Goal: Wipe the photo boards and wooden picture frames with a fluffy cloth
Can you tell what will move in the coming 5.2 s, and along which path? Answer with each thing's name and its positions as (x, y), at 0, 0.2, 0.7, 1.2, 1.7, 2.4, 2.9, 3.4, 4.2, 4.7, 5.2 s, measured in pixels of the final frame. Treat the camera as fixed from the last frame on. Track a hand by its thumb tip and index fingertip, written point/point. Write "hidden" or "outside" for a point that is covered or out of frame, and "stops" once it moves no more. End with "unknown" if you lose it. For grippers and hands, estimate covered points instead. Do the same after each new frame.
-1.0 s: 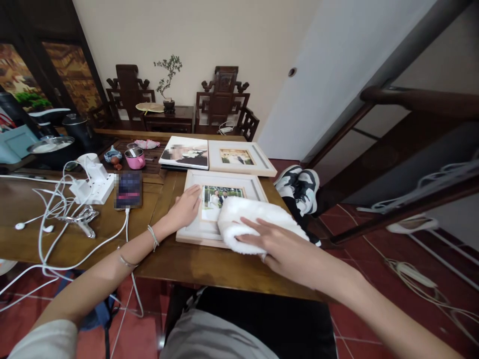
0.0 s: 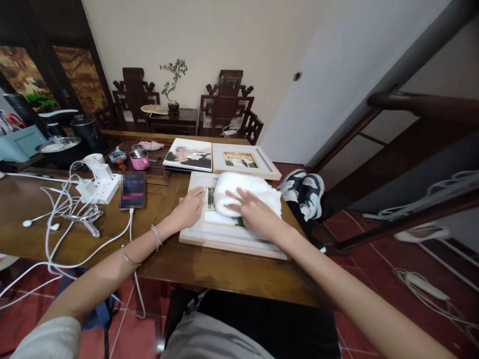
white fluffy cloth: (245, 196) (244, 181) (237, 210) (229, 201) (264, 214) (265, 224) (276, 232) (266, 232) (222, 175) (278, 190) (281, 201)
right hand: (251, 219)/(223, 211) (244, 195)/(223, 190) (252, 229)/(217, 227) (226, 218)/(202, 217) (277, 237)/(240, 234) (275, 249)/(237, 243) (291, 263)/(248, 249) (282, 267)/(238, 252) (222, 187)/(203, 184) (281, 203)/(257, 199) (289, 219)/(258, 210)

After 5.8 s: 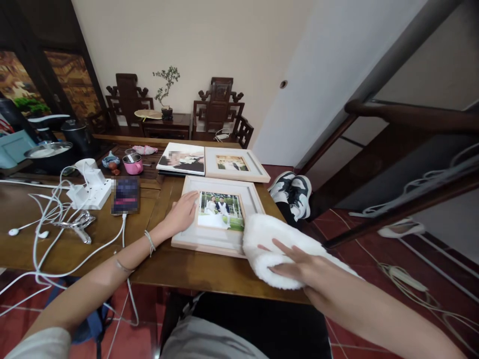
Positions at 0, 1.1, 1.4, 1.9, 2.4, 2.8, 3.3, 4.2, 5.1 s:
white fluffy cloth: (286, 251) (250, 210) (246, 192) (235, 214) (232, 212) (230, 202) (219, 218) (279, 234) (261, 189)
right hand: (311, 284)/(266, 271) (262, 229)/(228, 218) (246, 208)/(227, 199) (242, 238)/(212, 225) (238, 235)/(210, 228) (236, 220)/(209, 212) (229, 240)/(200, 237) (299, 262)/(264, 248) (267, 201)/(242, 197)

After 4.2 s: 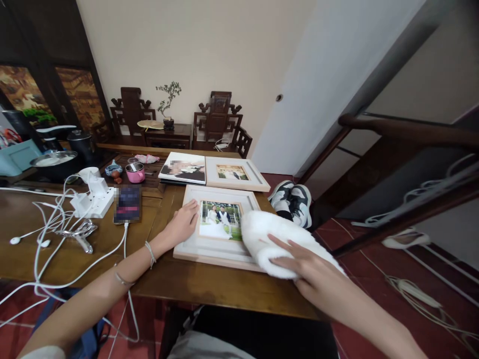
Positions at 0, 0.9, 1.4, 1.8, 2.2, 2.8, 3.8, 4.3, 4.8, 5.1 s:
white fluffy cloth: (282, 244) (262, 198) (268, 219) (271, 222) (269, 223) (250, 238) (267, 218) (239, 193) (269, 237) (263, 194)
right hand: (304, 274)/(267, 260) (269, 211)/(244, 207) (281, 237)/(249, 226) (287, 244)/(252, 232) (283, 245)/(249, 230) (264, 267)/(227, 254) (291, 241)/(260, 227) (237, 204)/(222, 202) (293, 257)/(257, 247) (266, 206)/(246, 198)

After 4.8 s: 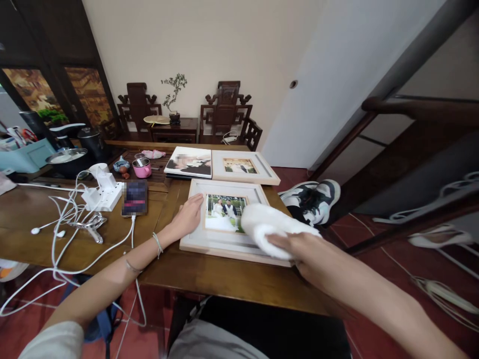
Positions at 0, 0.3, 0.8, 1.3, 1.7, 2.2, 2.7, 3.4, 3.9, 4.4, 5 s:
white fluffy cloth: (275, 230) (271, 187) (277, 221) (284, 231) (265, 213) (285, 233) (247, 232) (265, 192) (250, 198) (261, 222) (243, 198)
right hand: (301, 251)/(263, 241) (273, 199)/(253, 191) (278, 240)/(251, 225) (282, 252)/(250, 238) (265, 235)/(236, 221) (296, 255)/(261, 247) (246, 259)/(218, 246) (258, 206)/(245, 201) (279, 221)/(245, 209) (263, 245)/(239, 234) (247, 218)/(224, 209)

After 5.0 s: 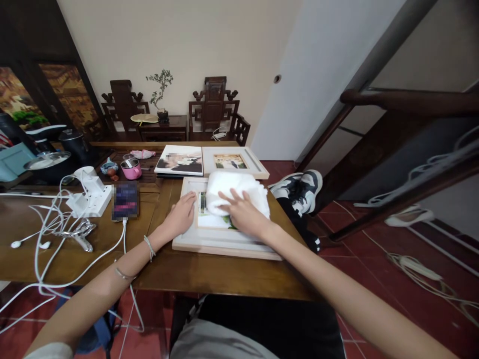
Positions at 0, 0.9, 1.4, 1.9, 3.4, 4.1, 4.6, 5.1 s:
white fluffy cloth: (235, 194) (217, 201) (216, 223) (261, 208) (254, 187) (251, 194) (249, 241) (239, 185)
left hand: (192, 206)/(199, 199) (195, 198)/(192, 184) (193, 198)/(198, 193) (198, 209)/(202, 201) stops
right hand: (240, 214)/(217, 206) (213, 224)/(191, 214) (217, 254)/(190, 241) (287, 230)/(253, 219) (260, 204)/(236, 194) (251, 210)/(231, 196) (267, 271)/(231, 257) (237, 203)/(220, 193)

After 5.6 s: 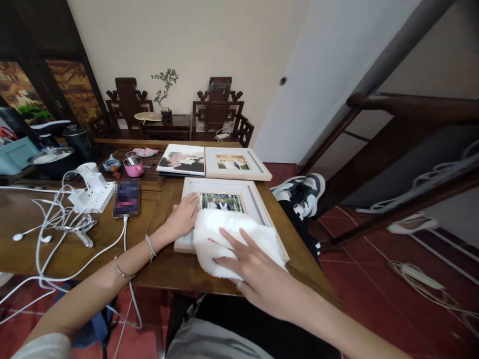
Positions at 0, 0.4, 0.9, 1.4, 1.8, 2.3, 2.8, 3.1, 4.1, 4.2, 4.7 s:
white fluffy cloth: (235, 242) (237, 179) (232, 228) (244, 185) (238, 230) (234, 189) (236, 208) (223, 181) (224, 238) (249, 239) (232, 237)
left hand: (199, 207)/(203, 198) (199, 208)/(202, 198) (198, 210)/(203, 198) (198, 208)/(202, 197) (199, 208)/(202, 197) (198, 208)/(201, 197) (196, 208)/(202, 197) (195, 200)/(198, 187) (194, 203)/(203, 199) stops
right hand: (250, 281)/(212, 265) (246, 197)/(219, 189) (268, 254)/(221, 244) (252, 201)/(229, 198) (261, 252)/(224, 244) (237, 207)/(213, 197) (247, 232)/(213, 220) (220, 199)/(199, 190) (220, 267)/(192, 251) (252, 267)/(217, 250) (230, 268)/(201, 251)

